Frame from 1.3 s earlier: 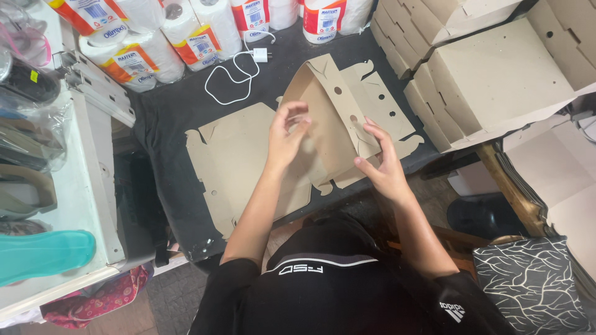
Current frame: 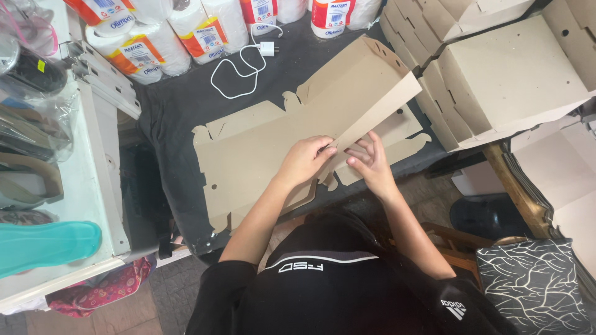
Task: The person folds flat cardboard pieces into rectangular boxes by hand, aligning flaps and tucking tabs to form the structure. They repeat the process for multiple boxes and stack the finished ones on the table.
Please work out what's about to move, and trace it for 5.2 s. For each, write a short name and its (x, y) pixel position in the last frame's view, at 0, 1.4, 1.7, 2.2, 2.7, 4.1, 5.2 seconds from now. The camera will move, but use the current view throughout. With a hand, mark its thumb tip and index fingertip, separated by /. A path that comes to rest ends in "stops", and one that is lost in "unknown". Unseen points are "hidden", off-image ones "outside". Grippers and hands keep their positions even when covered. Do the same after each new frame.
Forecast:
brown cardboard box: (312, 135) (300, 132) (293, 126) (286, 120) (280, 107) (297, 113) (308, 112)
left hand: (336, 148)/(334, 149) (325, 164)/(319, 164) (324, 153)/(311, 154) (335, 148)/(320, 144) (324, 153)/(304, 144) (254, 138)/(257, 132) (267, 129)/(253, 125)
right hand: (349, 159)/(367, 129) (353, 136)/(360, 126) (345, 140)/(352, 130) (333, 145)/(346, 132) (334, 151)/(347, 133) (377, 78)/(366, 72) (355, 93)/(351, 80)

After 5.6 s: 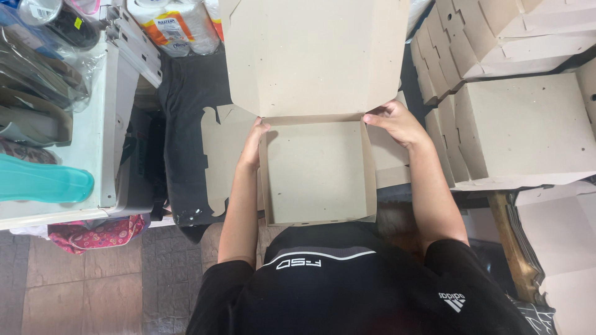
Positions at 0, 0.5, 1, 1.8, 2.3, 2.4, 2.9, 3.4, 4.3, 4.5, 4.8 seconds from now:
brown cardboard box: (312, 116) (312, 117) (312, 116) (309, 123) (326, 133) (330, 139) (347, 153) (363, 157) (377, 170) stops
left hand: (269, 127)/(260, 118) (271, 121)/(262, 112) (268, 119)/(253, 98) (266, 110)/(258, 77) (322, 127)/(307, 82) (332, 134)/(322, 88) (358, 145)/(358, 102) (377, 148)/(382, 109) (397, 155)/(401, 117) stops
right hand: (363, 120)/(360, 102) (364, 122)/(366, 102) (366, 105)/(374, 83) (363, 108)/(381, 77) (417, 96)/(426, 82) (417, 101)/(417, 84) (446, 115)/(445, 96) (473, 120)/(445, 100) (431, 143)/(447, 113) stops

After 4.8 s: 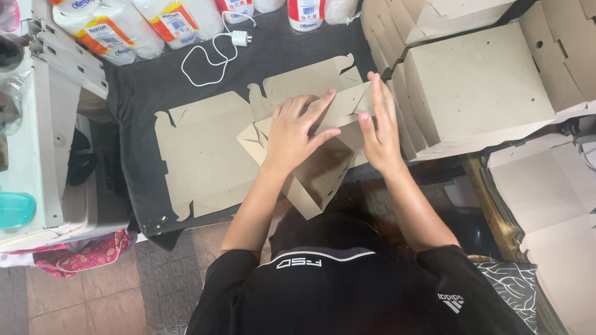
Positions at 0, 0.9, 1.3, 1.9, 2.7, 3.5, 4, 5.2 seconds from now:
brown cardboard box: (317, 151) (301, 123) (289, 129) (284, 132) (280, 135) (281, 133) (281, 122) (292, 115)
left hand: (339, 132)/(333, 92) (264, 113)/(257, 74) (224, 109)/(228, 79) (210, 101)/(219, 87) (204, 105)/(212, 100) (218, 112)/(216, 93) (232, 114)/(219, 85) (256, 148)/(248, 129)
right hand: (365, 113)/(374, 76) (399, 80)/(399, 55) (379, 73)/(374, 54) (344, 71)/(344, 68) (324, 79)/(312, 59) (331, 69)/(323, 44) (335, 77)/(330, 33) (339, 140)/(343, 102)

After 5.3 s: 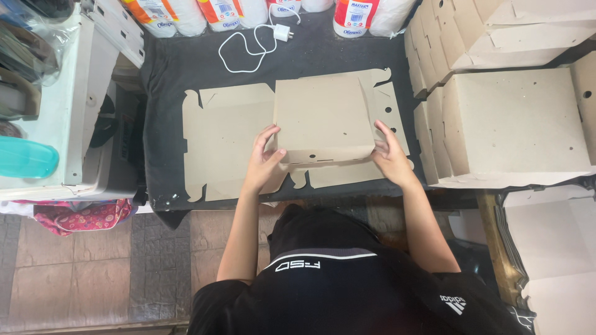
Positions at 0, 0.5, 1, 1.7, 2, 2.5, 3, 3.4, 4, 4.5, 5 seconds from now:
brown cardboard box: (323, 119) (320, 122) (321, 116) (338, 102) (354, 111) (431, 129) (519, 129) (536, 119) (545, 113) (543, 108) (543, 108)
brown cardboard box blank: (247, 138) (247, 138) (247, 138) (247, 138) (247, 138) (247, 138) (247, 138) (247, 138) (247, 138) (247, 138) (314, 103)
left hand: (286, 151)/(279, 128) (290, 164)/(276, 139) (281, 154)/(272, 135) (280, 136)/(270, 117) (293, 136)/(283, 109) (349, 124)/(353, 99) (452, 93)/(452, 82) (469, 97)/(469, 74) (471, 78)/(458, 71) (401, 162)/(398, 143) (354, 173)/(365, 162)
right hand: (371, 153)/(378, 120) (359, 150)/(369, 133) (357, 155)/(371, 130) (351, 169)/(388, 136) (353, 183)/(397, 152) (423, 208)/(449, 191) (483, 203)/(516, 199) (501, 190)/(557, 186) (504, 182)/(559, 183) (431, 189)/(433, 186) (397, 179)/(400, 175)

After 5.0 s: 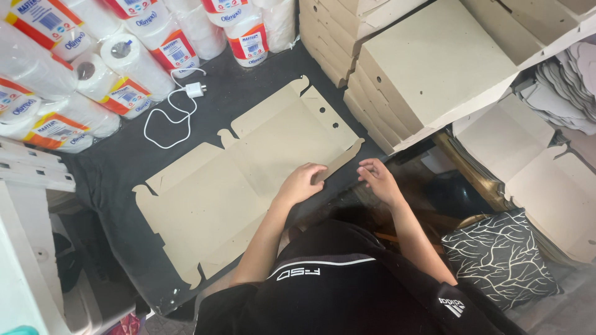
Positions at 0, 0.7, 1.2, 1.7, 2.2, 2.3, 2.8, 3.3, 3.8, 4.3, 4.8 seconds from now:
brown cardboard box blank: (253, 177) (253, 175) (247, 169) (244, 173) (242, 164) (245, 160) (249, 164) stops
left hand: (323, 184)/(326, 169) (302, 173)/(307, 166) (284, 200)/(281, 182) (289, 215)/(275, 187) (273, 197)/(276, 191) (272, 194)/(276, 189) (277, 197)/(278, 194) (296, 203)/(290, 195) (322, 144)/(317, 142) (315, 125)/(312, 119) (306, 126)/(303, 116)
right hand: (360, 170)/(360, 164) (356, 133)/(358, 120) (324, 129)/(318, 114) (291, 158)/(285, 130) (335, 122)/(333, 108) (343, 123)/(339, 108) (345, 137)/(349, 129) (350, 135)/(350, 128) (333, 164)/(341, 129) (332, 164)/(332, 141) (334, 171)/(340, 144)

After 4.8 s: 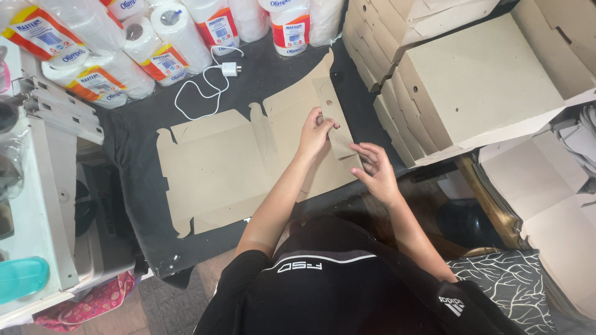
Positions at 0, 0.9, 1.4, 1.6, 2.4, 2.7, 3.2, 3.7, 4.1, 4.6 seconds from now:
brown cardboard box blank: (267, 151) (265, 147) (264, 147) (263, 145) (262, 154) (266, 157) (265, 161) (265, 160) (269, 162) (270, 166)
left hand: (330, 122)/(330, 112) (333, 120)/(328, 108) (335, 125)/(332, 114) (340, 125)/(336, 112) (322, 149)/(320, 132) (322, 162)/(322, 144) (329, 165)/(329, 152) (336, 165)/(334, 153) (334, 161)/(333, 148) (335, 136)/(330, 124)
right hand: (350, 171)/(361, 145) (346, 159)/(350, 152) (347, 152)/(356, 153) (348, 147)/(356, 144) (348, 89)/(339, 89) (329, 55)/(311, 61) (311, 60)/(294, 75) (308, 72)/(300, 79) (310, 83)/(307, 83) (307, 87)/(305, 92)

